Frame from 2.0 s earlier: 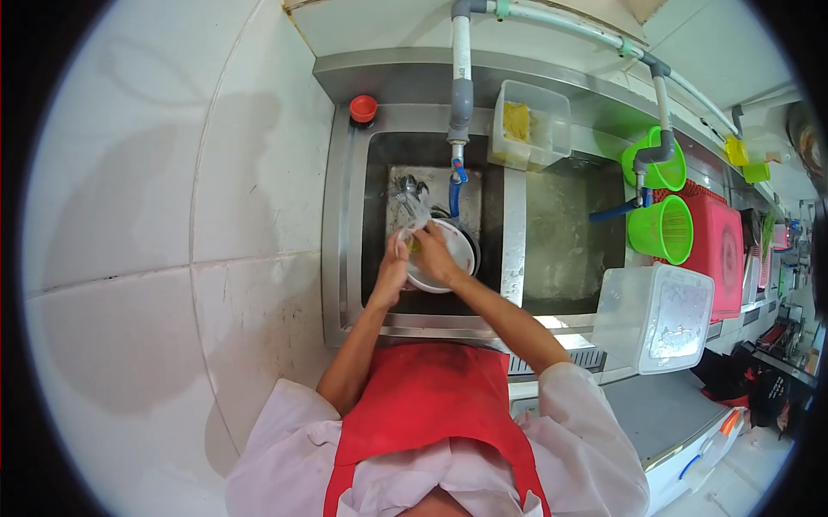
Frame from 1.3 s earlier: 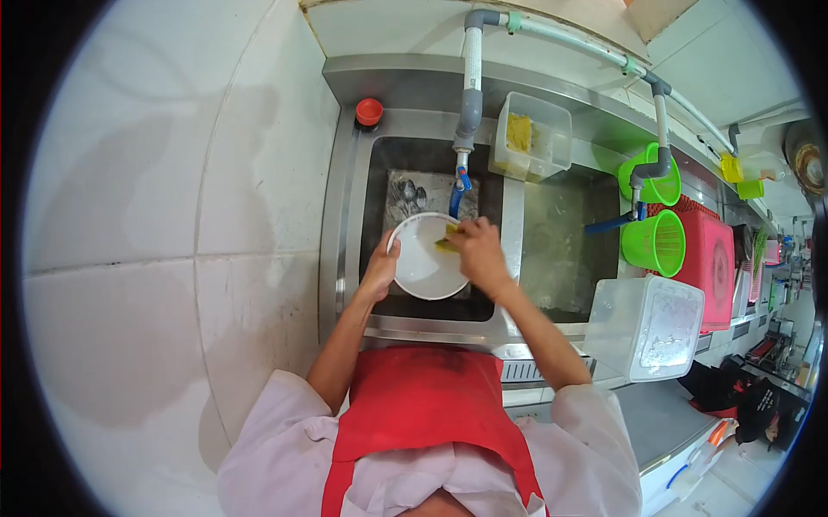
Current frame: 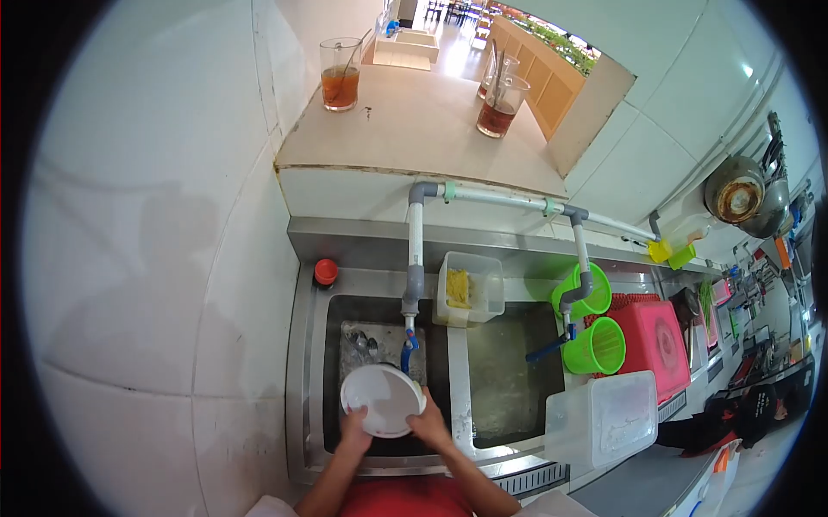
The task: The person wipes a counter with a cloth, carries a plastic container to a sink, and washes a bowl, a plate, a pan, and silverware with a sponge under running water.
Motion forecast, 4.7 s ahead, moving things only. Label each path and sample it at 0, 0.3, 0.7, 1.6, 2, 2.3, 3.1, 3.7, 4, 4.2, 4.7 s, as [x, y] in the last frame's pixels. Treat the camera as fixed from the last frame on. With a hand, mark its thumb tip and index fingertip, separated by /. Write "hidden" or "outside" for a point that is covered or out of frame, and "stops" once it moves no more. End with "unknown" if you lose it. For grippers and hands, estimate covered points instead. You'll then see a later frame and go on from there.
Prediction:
white bowl: [383, 399] [373, 396] [382, 401] [511, 355] [500, 369] hidden hidden hidden hidden hidden hidden
yellow sponge: hidden hidden hidden [531, 440] [497, 294] [474, 297] [470, 426] [379, 373] [377, 372] [375, 372] [371, 393]
bunch of metal silverware: [362, 345] [362, 345] [362, 345] [362, 345] [362, 345] [362, 345] [366, 336] [354, 402] [357, 398] [359, 400] [354, 415]
left hand: [359, 401]/[359, 395] [362, 403]/[363, 401] [364, 394]/[362, 391] [505, 353]/[506, 340] [501, 363]/[502, 347] [384, 382]/[373, 387] [364, 348]/[360, 343] [361, 402]/[363, 403] [367, 409]/[361, 412] [375, 415]/[372, 416] [363, 407]/[363, 421]
right hand: [416, 409]/[424, 385] [402, 413]/[409, 391] [406, 408]/[410, 388] [540, 424]/[540, 413] [487, 297]/[497, 274] [455, 298]/[459, 278] [449, 392]/[449, 389] [375, 375]/[377, 363] [357, 382]/[360, 379] [351, 384]/[358, 394] [365, 404]/[359, 394]

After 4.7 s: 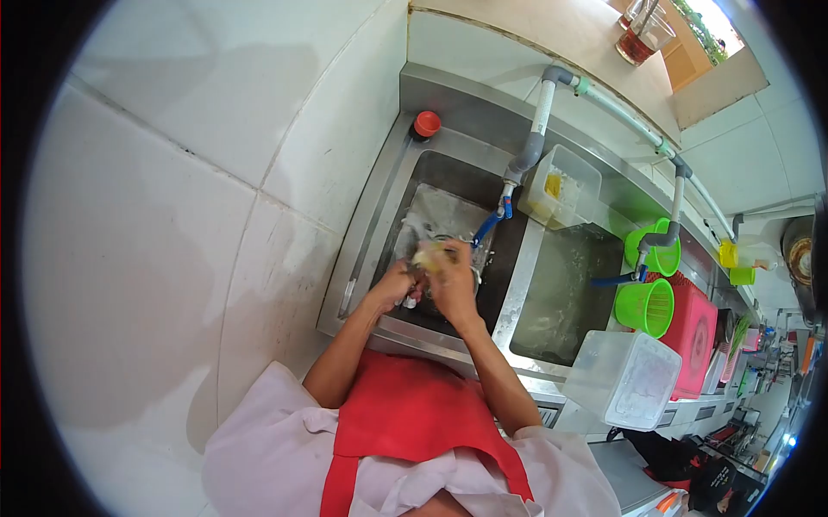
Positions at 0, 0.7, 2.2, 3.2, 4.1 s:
yellow sponge: [432, 258] [436, 242] [553, 180] [576, 197] [576, 197]
bunch of metal silverware: [417, 270] [419, 255] [457, 271] [457, 254] [458, 256]
left hand: [427, 265]/[421, 280] [430, 280]/[426, 284] [466, 259]/[467, 274] [470, 260]/[466, 267] [462, 257]/[463, 262]
right hand: [434, 260]/[432, 248] [418, 234]/[423, 247] [556, 186]/[564, 176] [470, 243]/[469, 231] [466, 239]/[465, 234]

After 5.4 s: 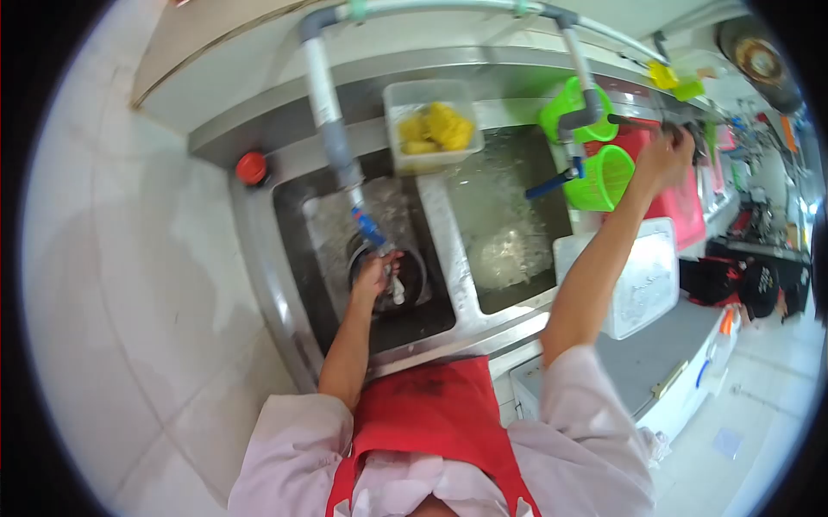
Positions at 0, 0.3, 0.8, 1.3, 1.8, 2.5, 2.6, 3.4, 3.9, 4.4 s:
bunch of metal silverware: [389, 269] [374, 276] [373, 275] [388, 256] [383, 267] [391, 279] [372, 281] [376, 285] [660, 184] hidden
left hand: [392, 251]/[397, 247] [381, 267]/[388, 266] [380, 263]/[385, 267] [387, 243]/[401, 248] [389, 254]/[395, 254] [380, 278]/[386, 296] [380, 263]/[386, 282] [380, 273]/[385, 283] [383, 283]/[369, 280] [366, 278]/[356, 275]
right hand: [665, 134]/[669, 129] [609, 104]/[613, 105] [379, 253]/[387, 240] [654, 249]/[651, 244] [636, 149]/[644, 150] [414, 240]/[407, 244] [478, 248]/[468, 246] [624, 161]/[633, 151] [681, 170]/[685, 169] [472, 135]/[475, 115]

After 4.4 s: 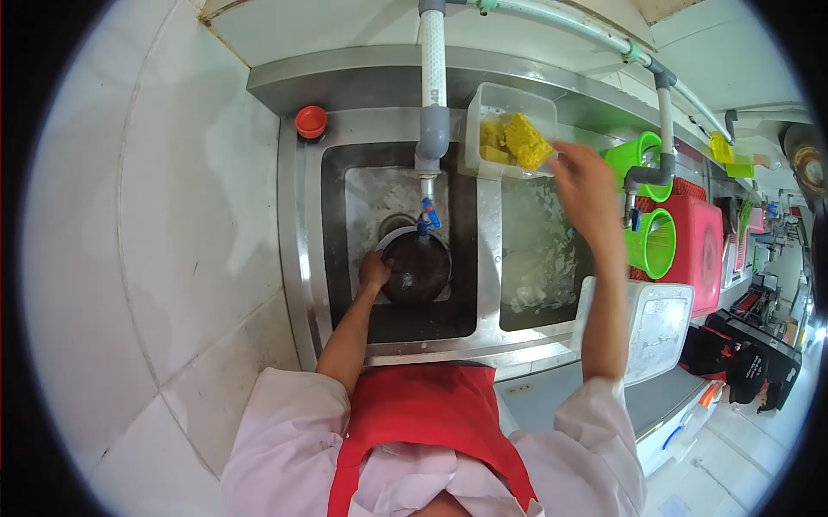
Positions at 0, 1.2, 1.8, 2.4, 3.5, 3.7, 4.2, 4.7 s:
yellow sponge: [527, 141] [404, 265] [364, 270] [367, 289] [439, 259] [513, 125] [374, 300] [394, 251]
dark round pan: [415, 268] [395, 244] [385, 284] [381, 283] [365, 336] [351, 323] [366, 296] [374, 303]
left hand: [392, 263]/[383, 257] [391, 268]/[376, 244] [382, 307]/[353, 269] [365, 303]/[343, 263] [331, 347]/[335, 321] [326, 327]/[334, 311] [347, 292]/[361, 287] [335, 295]/[353, 284]
right hand: [560, 164]/[566, 145] [417, 278]/[410, 249] [371, 265]/[375, 255] [378, 292]/[370, 280] [448, 269]/[447, 245] [513, 124]/[522, 111] [387, 294]/[384, 270] [389, 256]/[389, 241]

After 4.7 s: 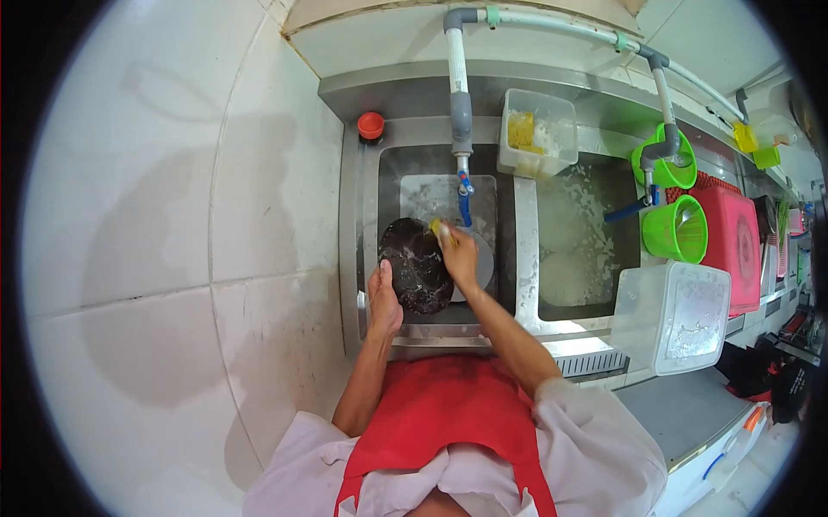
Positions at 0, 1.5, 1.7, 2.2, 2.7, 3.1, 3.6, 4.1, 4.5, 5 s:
yellow sponge: [439, 231] [558, 112] [546, 135] [539, 129] [537, 136] [525, 239] [398, 252] [433, 260] [404, 243] [423, 268]
dark round pan: [417, 265] [436, 274] [509, 273] [573, 233] hidden hidden hidden hidden hidden hidden
white plate: [466, 262] [466, 262] [466, 262] [466, 262] [450, 257] [450, 258] [428, 259] [413, 269] [418, 266] [397, 266]
left hand: [383, 259]/[400, 254] [392, 260]/[413, 256] [483, 251]/[494, 259] [579, 259]/[577, 250] [448, 246]/[439, 235] [445, 239]/[442, 232] [382, 256]/[386, 257] [372, 266]/[375, 268] [372, 266]/[375, 268] [357, 269]/[361, 269]
right hand: [434, 235]/[434, 222] [557, 125]/[556, 100] [546, 129]/[545, 103] [546, 137]/[544, 118] [541, 128]/[540, 120] [535, 225]/[530, 215] [405, 265]/[402, 243] [431, 273]/[424, 248] [419, 266]/[410, 241] [427, 278]/[421, 251]

